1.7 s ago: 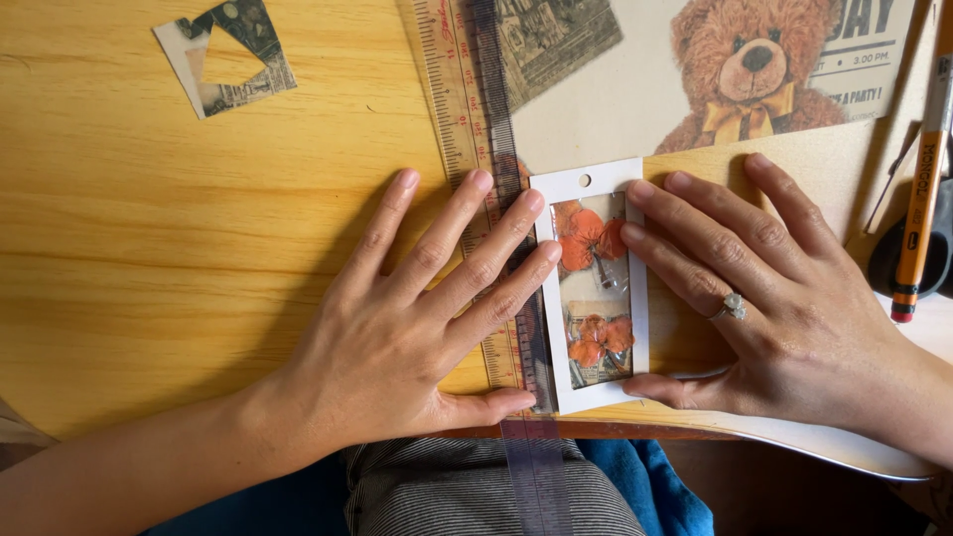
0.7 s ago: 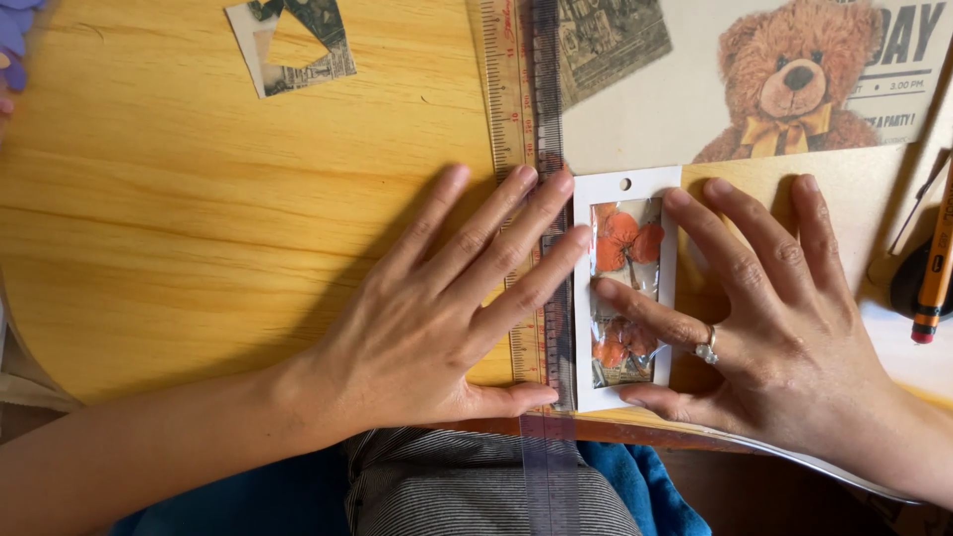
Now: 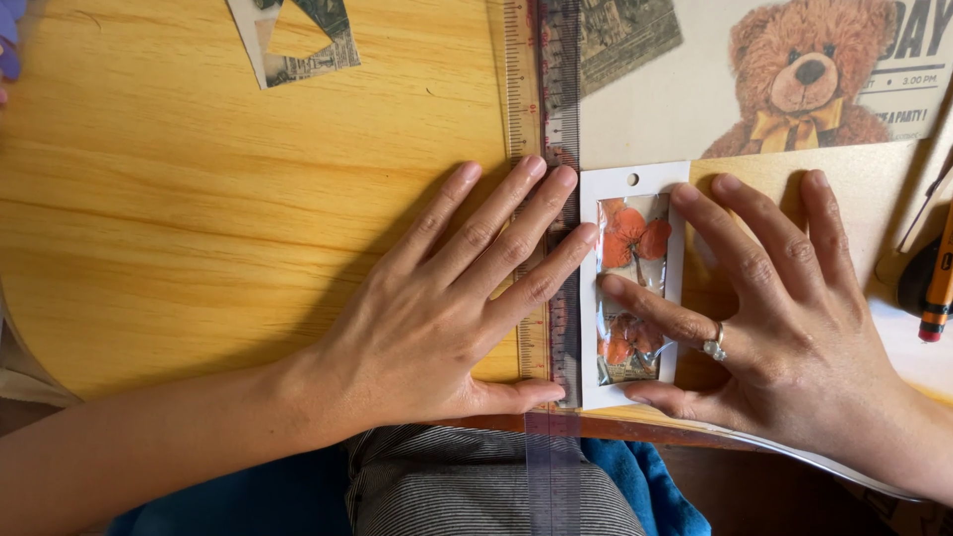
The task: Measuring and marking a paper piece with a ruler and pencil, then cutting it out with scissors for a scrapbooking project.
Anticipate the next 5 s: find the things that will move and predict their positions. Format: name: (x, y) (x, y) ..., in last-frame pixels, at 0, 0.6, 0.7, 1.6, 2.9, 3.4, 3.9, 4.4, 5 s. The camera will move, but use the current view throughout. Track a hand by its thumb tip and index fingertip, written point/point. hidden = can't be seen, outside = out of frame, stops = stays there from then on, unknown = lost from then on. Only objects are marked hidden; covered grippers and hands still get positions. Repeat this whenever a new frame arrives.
left hand: (580, 407)/(597, 226) (597, 414)/(598, 223) (595, 413)/(598, 224) (619, 411)/(605, 223) (611, 410)/(616, 232) (608, 402)/(611, 233) stops
right hand: (626, 398)/(614, 281) (622, 395)/(614, 282) (622, 396)/(614, 284) (623, 395)/(614, 281) (626, 397)/(616, 279) (654, 383)/(709, 199) (657, 378)/(687, 210) stops

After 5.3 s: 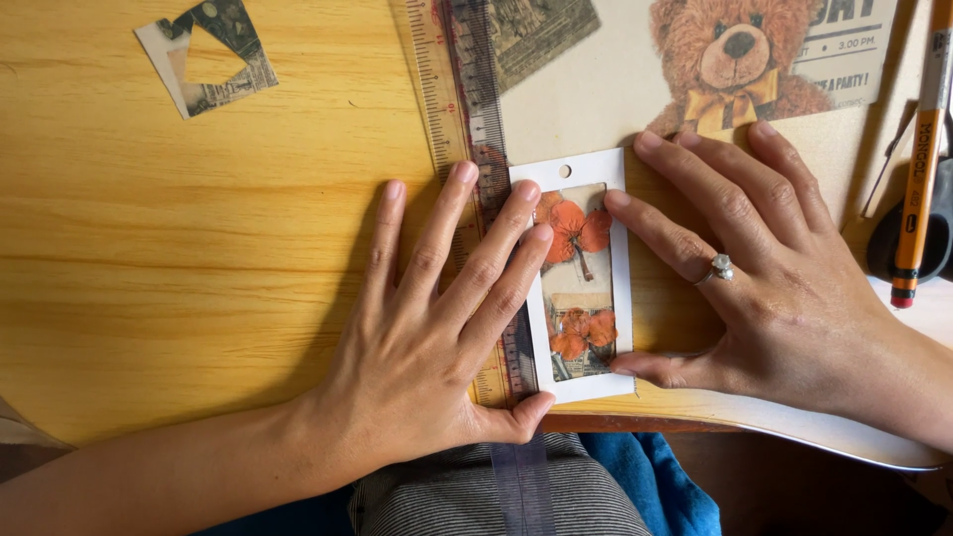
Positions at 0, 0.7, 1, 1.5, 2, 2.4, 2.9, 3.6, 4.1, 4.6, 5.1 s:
left hand: (567, 394)/(546, 225) (574, 400)/(550, 229) (576, 404)/(550, 229) (578, 412)/(538, 230) (578, 403)/(541, 231) (574, 405)/(586, 252) (631, 398)/(602, 236) (641, 381)/(618, 213) stops
right hand: (610, 370)/(618, 197) (611, 369)/(617, 197) (613, 372)/(630, 189) (605, 391)/(621, 195) (694, 263)/(646, 192) (710, 252)/(658, 181) (698, 261)/(656, 180) stops

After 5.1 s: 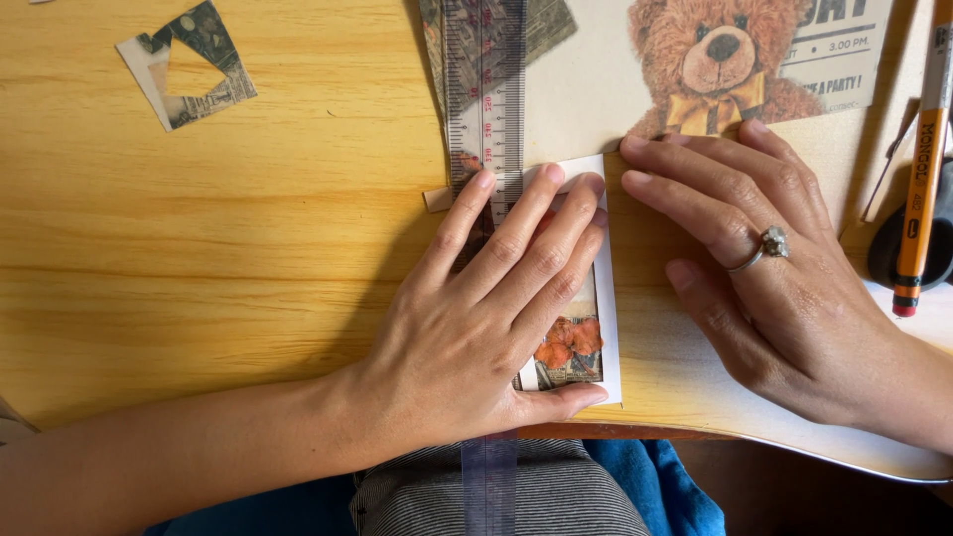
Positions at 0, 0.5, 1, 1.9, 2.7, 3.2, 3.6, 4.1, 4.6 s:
white paper frame with pressed orange flowers: (563, 283) (562, 287) (556, 289) (548, 292) stops
clear plastic ruler: (485, 243) (486, 248) (484, 253) (456, 260) stops
left hand: (621, 387)/(599, 220) (620, 396)/(601, 214) (608, 400)/(597, 215) (515, 400)/(453, 199) (520, 403)/(482, 212) (514, 403)/(486, 210) (514, 400)/(486, 210) (516, 402)/(493, 213) (531, 419)/(495, 215)
right hand: (680, 267)/(634, 182) (712, 315)/(635, 303) (599, 371)/(569, 309) (555, 385)/(557, 307) (554, 387)/(551, 311) (553, 386)/(554, 312) stops

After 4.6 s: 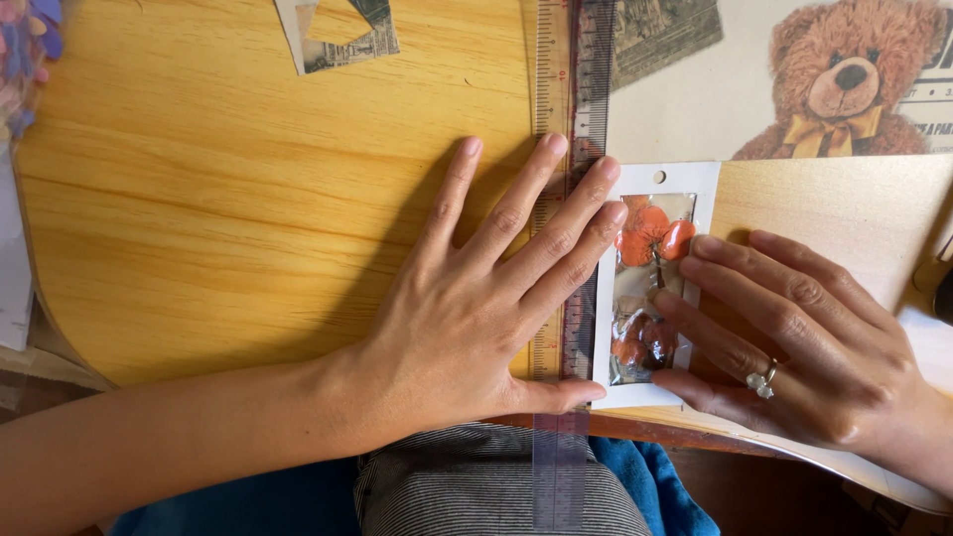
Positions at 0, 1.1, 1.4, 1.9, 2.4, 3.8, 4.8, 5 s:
white paper frame with pressed orange flowers: (651, 286) (660, 281) (659, 281) (658, 282) (657, 281) (669, 291) (675, 280) (670, 283)
clear plastic ruler: (572, 244) (576, 239) (578, 240) (579, 242) (580, 240) (582, 244) (586, 225) (583, 228)
left hand: (618, 407)/(626, 204) (633, 397)/(634, 201) (631, 397)/(631, 203) (624, 409)/(622, 196) (624, 413)/(630, 207) (606, 371)/(636, 219) (605, 355)/(634, 189) (615, 385)/(634, 183)
right hand: (640, 372)/(662, 304) (653, 373)/(675, 299) (652, 372)/(676, 300) (649, 373)/(670, 302) (650, 369)/(671, 298) (663, 383)/(689, 298) unknown

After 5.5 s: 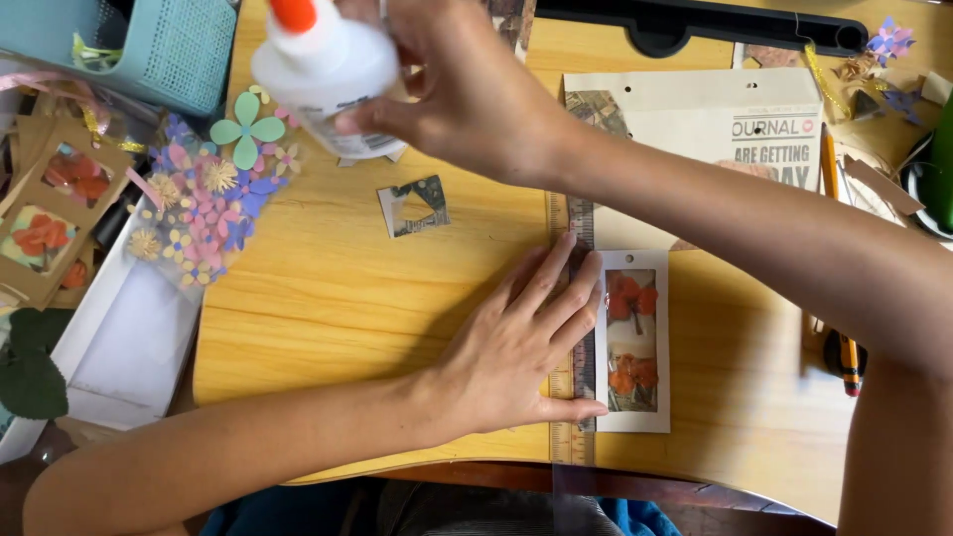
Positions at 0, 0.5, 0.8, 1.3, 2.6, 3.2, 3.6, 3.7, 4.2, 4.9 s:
white paper frame with pressed orange flowers: (631, 341) (637, 309) (638, 303) (641, 301) (638, 233) stops
clear plastic ruler: (573, 310) (576, 290) (579, 281) (581, 279) (583, 211) stops
teddy bear printed paper sheet: (689, 161) (692, 151) (699, 126) stops
white glue bottle with orange cap: (331, 80) (327, 109) stops
left hand: (607, 416)/(596, 294) (605, 383)/(610, 240) (607, 378)/(614, 239) (608, 376)/(615, 235) (610, 314)/(608, 171) (612, 319)/(611, 176) (607, 319)/(609, 178) (608, 320)/(610, 178) (614, 317)/(610, 178) (614, 321)/(625, 186)
right hand: (336, 129)/(331, 47) (600, 84)/outside (707, 156)/(711, 56) (684, 146)/(703, 47) (668, 362)/(663, 307) (662, 366)/(665, 323) stops

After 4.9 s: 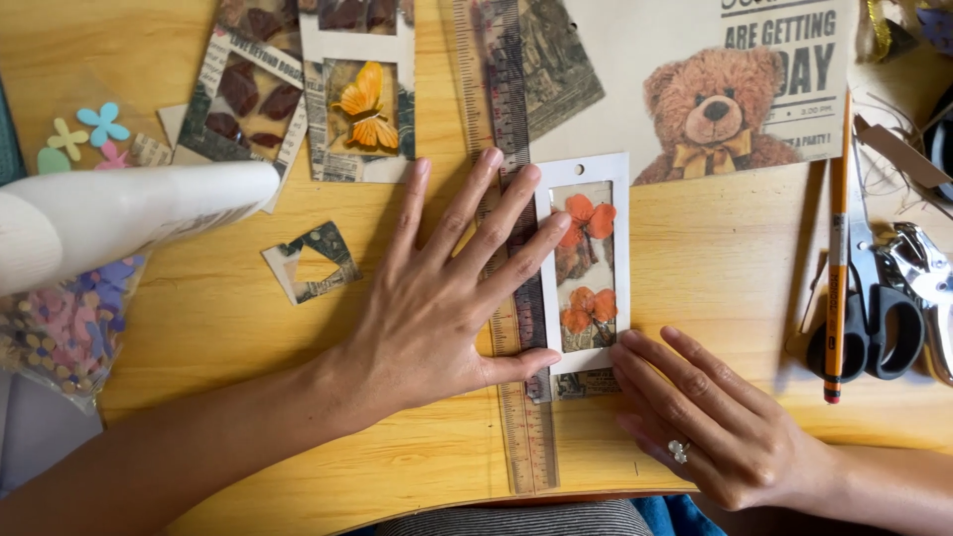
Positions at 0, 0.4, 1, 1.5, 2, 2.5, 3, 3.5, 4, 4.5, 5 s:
white paper frame with pressed orange flowers: (585, 264) (586, 262) (580, 261) (584, 261) (586, 261) (584, 265) (585, 264) (589, 293) stops
left hand: (565, 368)/(564, 212) (567, 366)/(567, 210) (552, 376)/(536, 190) (547, 364)/(525, 188) (545, 362)/(523, 189) (550, 369)/(558, 213) (552, 363)/(548, 204) (553, 364)/(548, 205) (555, 357)/(552, 207) (551, 359)/(551, 205) (558, 360)/(559, 211)
right hand: (613, 424)/(619, 381) (615, 423)/(618, 380) (594, 439)/(568, 365) (590, 437)/(565, 364) (588, 435)/(564, 362) (663, 398)/(612, 349) (633, 405)/(592, 357) (628, 426)/(583, 384) (625, 421)/(584, 377) (625, 420)/(584, 375) (633, 425)/(583, 380)

